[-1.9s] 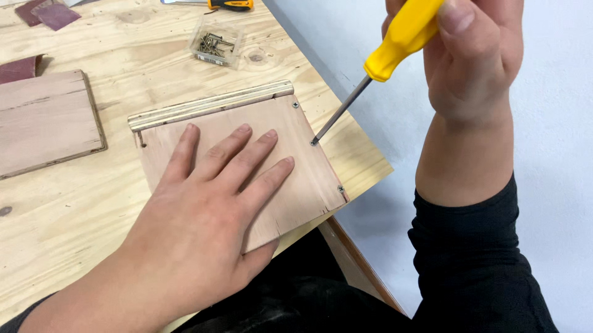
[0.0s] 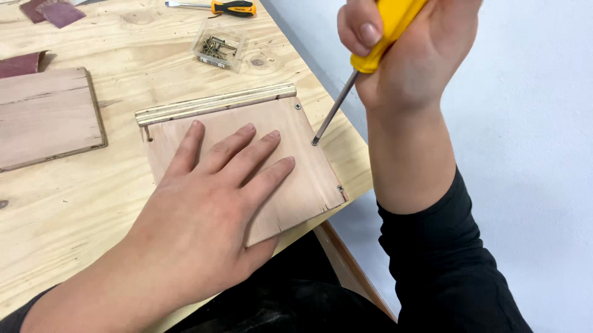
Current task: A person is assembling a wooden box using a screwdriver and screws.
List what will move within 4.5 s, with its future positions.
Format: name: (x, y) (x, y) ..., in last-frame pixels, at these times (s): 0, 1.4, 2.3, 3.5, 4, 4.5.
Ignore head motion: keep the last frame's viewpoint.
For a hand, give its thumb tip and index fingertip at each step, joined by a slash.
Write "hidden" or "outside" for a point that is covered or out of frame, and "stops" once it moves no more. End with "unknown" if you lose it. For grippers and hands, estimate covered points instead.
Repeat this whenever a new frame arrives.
yellow-handled screwdriver: hidden (360, 47) (360, 45) (355, 28) (323, 10) (326, 15)
left hand: (278, 247)/(288, 163) (280, 247)/(288, 161) (282, 247)/(288, 161) (292, 218)/(294, 149) unknown

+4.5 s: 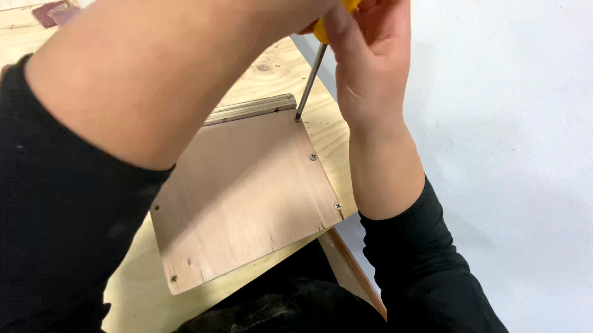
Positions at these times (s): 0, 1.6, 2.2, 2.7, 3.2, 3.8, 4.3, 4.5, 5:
yellow-handled screwdriver: (327, 30) (477, 88) (322, 198) (299, 132) (284, 107) (311, 75) (324, 90) (320, 93) (322, 95)
partly assembled plywood box: (243, 190) (243, 190) (252, 192) (228, 190) (222, 170) (212, 170) stops
plywood side panel: hidden hidden (305, 171) (283, 153) (280, 134) (294, 115) (300, 123) stops
small metal screw: (313, 157) (313, 157) (297, 106) hidden hidden hidden hidden hidden hidden
small metal screw: (297, 118) hidden (275, 83) hidden hidden hidden hidden hidden hidden
left hand: (245, 31)/(243, 20) (309, 239)/(310, 154) (236, 187)/(274, 155) (171, 114)/(196, 77) (155, 115)/(173, 81) (213, 67)/(222, 64) (207, 66)/(220, 68) (208, 62)/(218, 67) (200, 80)/(218, 80)
right hand: (341, 1)/outside (461, 90)/(432, 86) (305, 191)/(323, 197) (289, 148)/(286, 129) (293, 124)/(286, 111) (315, 100)/(330, 93) (316, 113)/(339, 106) (310, 115)/(332, 109) (312, 116)/(322, 110)

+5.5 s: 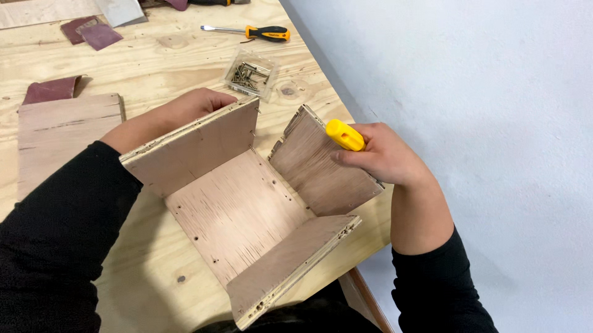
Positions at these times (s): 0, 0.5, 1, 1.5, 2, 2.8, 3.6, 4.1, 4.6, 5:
yellow-handled screwdriver: (347, 137) (348, 137) (348, 137) (350, 139) (352, 139) (349, 139) (348, 121) (346, 124) (347, 118) (329, 125)
plywood side panel: (322, 166) (322, 166) (323, 167) (322, 169) (323, 169) (321, 166) (315, 153) (314, 154) (308, 150) (302, 155)
left hand: (235, 123)/(247, 127) (232, 129)/(246, 117) (232, 137)/(240, 129) (231, 139)/(236, 134) (229, 142)/(231, 140) (245, 133)/(249, 134) (241, 102)/(257, 105) (246, 101)/(255, 100) (254, 92)/(249, 101) (249, 89)/(248, 97)
right hand: (336, 157)/(342, 153) (337, 158)/(343, 154) (337, 158)/(342, 153) (338, 159)/(341, 152) (339, 159)/(341, 152) (337, 158)/(341, 151) (338, 147)/(351, 142) (333, 148)/(347, 143) (329, 144)/(353, 137) (320, 150)/(330, 144)

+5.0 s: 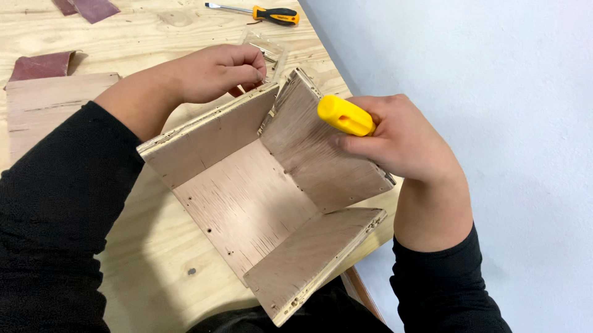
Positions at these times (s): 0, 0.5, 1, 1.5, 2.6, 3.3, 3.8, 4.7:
yellow-handled screwdriver: (350, 117) (327, 136) (325, 135) (318, 134) (312, 133) (319, 125) (369, 116) (374, 192)
plywood side panel: (320, 148) (316, 159) (317, 157) (314, 160) (307, 157) (307, 154) (306, 152) (299, 130)
left hand: (262, 76)/(260, 84) (269, 77)/(274, 71) (265, 109)/(302, 77) (268, 107)/(288, 93) (241, 128)/(254, 122) (241, 98)/(277, 78) (255, 110)/(280, 72) (348, 227)/(339, 167)
right hand: (339, 143)/(351, 137) (327, 157)/(315, 131) (330, 156)/(319, 137) (326, 154)/(328, 148) (308, 150)/(315, 140) (318, 149)/(339, 142) (342, 130)/(332, 121) (342, 197)/(341, 182)

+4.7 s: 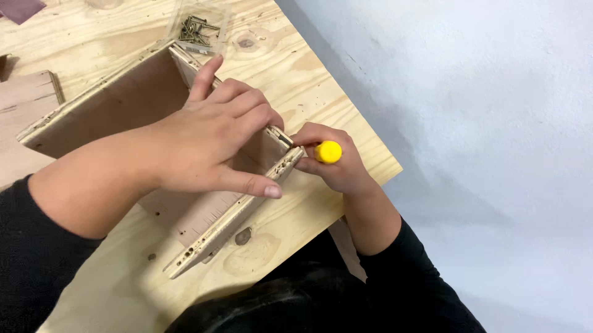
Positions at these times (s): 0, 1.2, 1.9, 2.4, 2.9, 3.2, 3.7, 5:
yellow-handled screwdriver: (327, 153) (275, 148) (207, 160) (268, 125) (262, 194) (265, 199) (271, 193) (259, 170)
partly assembled plywood box: (171, 166) (138, 144) (117, 156) (116, 147) (119, 147) (123, 148) (118, 148) (115, 152)
plywood side panel: (227, 97) (197, 119) (186, 120) (189, 132) (189, 131) (191, 135) (187, 133) (186, 130)
left hand: (280, 192)/(278, 130) (227, 234)/(237, 145) (185, 227)/(186, 171) (204, 189)/(163, 144) (208, 182)/(169, 119) (208, 183)/(177, 130) (212, 177)/(150, 208) (211, 241)/(155, 217)
right hand: (292, 163)/(291, 148) (259, 163)/(254, 145) (197, 178)/(180, 164) (247, 133)/(255, 119) (258, 208)/(246, 184) (255, 214)/(244, 187) (259, 209)/(251, 182) (233, 165)/(213, 145)

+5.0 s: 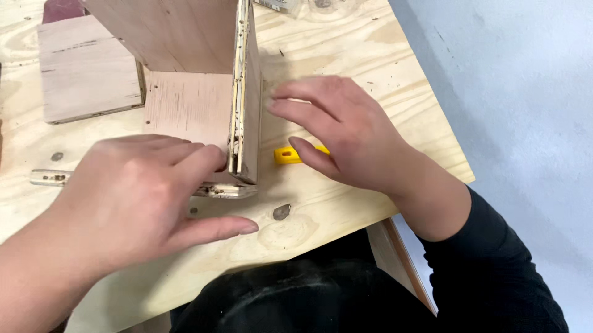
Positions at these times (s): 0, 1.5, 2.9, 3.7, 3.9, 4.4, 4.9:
partly assembled plywood box: (174, 102) (163, 57) (162, 47) (156, 47) (158, 47) (158, 47) (159, 55)
plywood side panel: (246, 91) (243, 31) (243, 16) stops
brass-colored screw: hidden hidden (277, 117) (273, 104) stops
brass-colored screw: hidden hidden hidden hidden hidden outside (282, 136)
left hand: (251, 213)/(202, 176) (265, 125)/(267, 80) (265, 112)/(269, 61) (264, 114)/(269, 60) (263, 115)/(270, 64) (265, 116)/(271, 65) (265, 109)/(266, 61)
right hand: (287, 138)/(270, 112) outside (272, 129)/(280, 110) outside/(297, 2) outside outside (280, 147)/(283, 147)

